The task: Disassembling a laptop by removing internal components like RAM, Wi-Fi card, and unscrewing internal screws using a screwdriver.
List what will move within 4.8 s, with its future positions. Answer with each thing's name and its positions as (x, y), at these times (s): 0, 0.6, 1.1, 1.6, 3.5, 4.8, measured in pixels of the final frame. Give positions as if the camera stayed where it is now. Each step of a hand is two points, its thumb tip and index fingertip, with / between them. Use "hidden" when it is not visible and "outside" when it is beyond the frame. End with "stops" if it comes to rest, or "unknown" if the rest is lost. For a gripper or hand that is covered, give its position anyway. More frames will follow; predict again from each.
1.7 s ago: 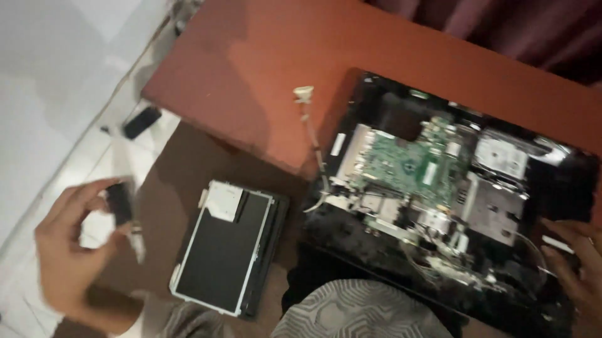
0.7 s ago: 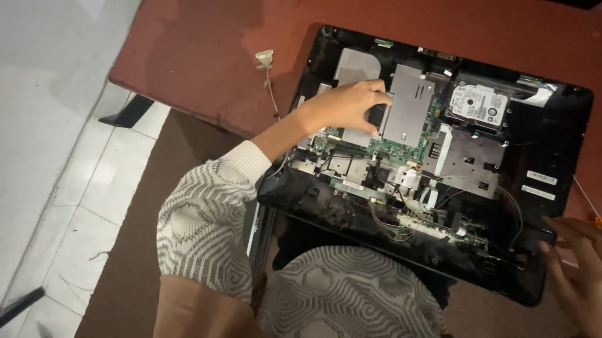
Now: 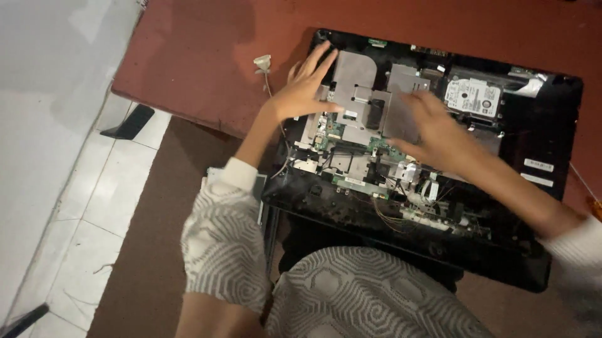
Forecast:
orange-handled screwdriver: (593, 199) (593, 199) (593, 199) (593, 199) hidden (421, 100)
left hand: (343, 111)/(336, 50) (326, 85)/(317, 49) (341, 99)/(343, 58) (355, 146)/(371, 95) (351, 146)/(385, 98) (356, 144)/(382, 99)
right hand: (389, 145)/(398, 90) (374, 135)/(378, 99) (368, 136)/(368, 100) (373, 135)/(373, 103) unknown

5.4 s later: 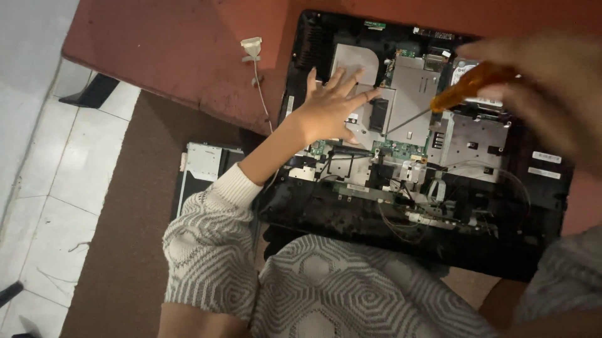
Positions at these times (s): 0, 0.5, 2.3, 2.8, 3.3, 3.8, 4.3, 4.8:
orange-handled screwdriver: (440, 103) (445, 99) (440, 124) (436, 121) (441, 126) (478, 123) (426, 153) (404, 144)
left hand: (357, 145)/(379, 87) (440, 107)/(442, 102) (440, 135)/(442, 99) (443, 132)/(463, 78) (430, 115)/(450, 80) (445, 147)/(455, 106) (392, 131)/(404, 88) (337, 102)/(343, 74)
right hand: (479, 91)/(462, 58) (445, 92)/(485, 69) (445, 94)/(476, 80) (437, 101)/(488, 87) (476, 104)/(446, 77) (432, 107)/(520, 117) (437, 127)/(455, 108) (433, 74)/(414, 109)

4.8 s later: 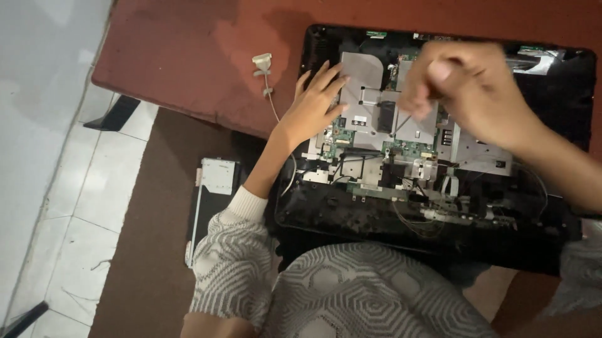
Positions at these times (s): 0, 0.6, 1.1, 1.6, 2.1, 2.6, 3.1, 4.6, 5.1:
orange-handled screwdriver: (410, 116) (409, 85) (399, 70) (394, 70) (410, 74) (430, 92) (423, 85) (414, 106) (418, 114)
left hand: (345, 105)/(349, 79) (347, 101)/(352, 77) (345, 102)/(351, 77) (344, 101)/(350, 78) (345, 99)/(352, 80) (346, 100)/(353, 78) (346, 103)/(353, 88) (430, 123)/(433, 84) (414, 124)/(423, 122)
right hand: (434, 63)/(419, 99) (483, 7)/(446, 63) outside/(437, 62) (465, 7)/(435, 71) (461, 43)/(418, 65) (450, 91)/(433, 32) (435, 63)/(451, 41) (405, 109)/(448, 98) (446, 105)/(445, 130)

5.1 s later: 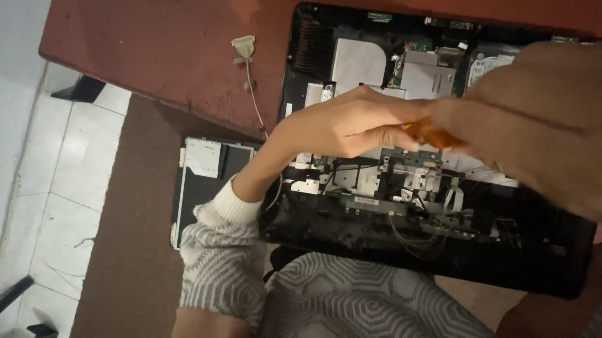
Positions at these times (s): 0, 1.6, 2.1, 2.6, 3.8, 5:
orange-handled screwdriver: (420, 131) (429, 148) (456, 111) (502, 90) (439, 62) (460, 55)
left hand: (415, 147)/(426, 144) (417, 146)/(417, 139) (375, 84)/(395, 29) (369, 115)/(388, 35) (368, 115)/(391, 41) (472, 91)/(475, 24)
right hand: (455, 124)/(451, 149) (396, 128)/(477, 152) (492, 117)/(480, 108) (544, 91)/(573, 86) (530, 66)/(511, 107) (483, 53)/(516, 24)

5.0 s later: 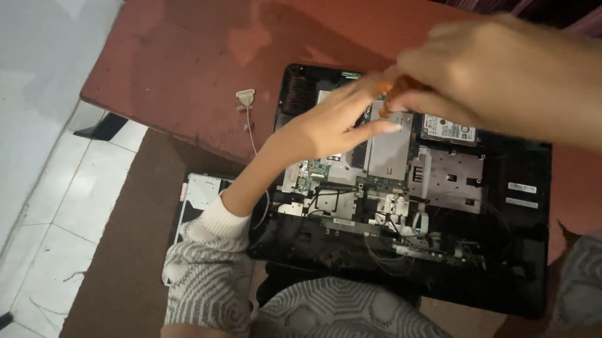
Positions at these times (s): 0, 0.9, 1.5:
left hand: (399, 125)/(401, 83) (386, 117)/(405, 89) (394, 122)/(365, 118)
right hand: (401, 100)/(421, 83) (400, 107)/(389, 80) (420, 114)/(383, 93)

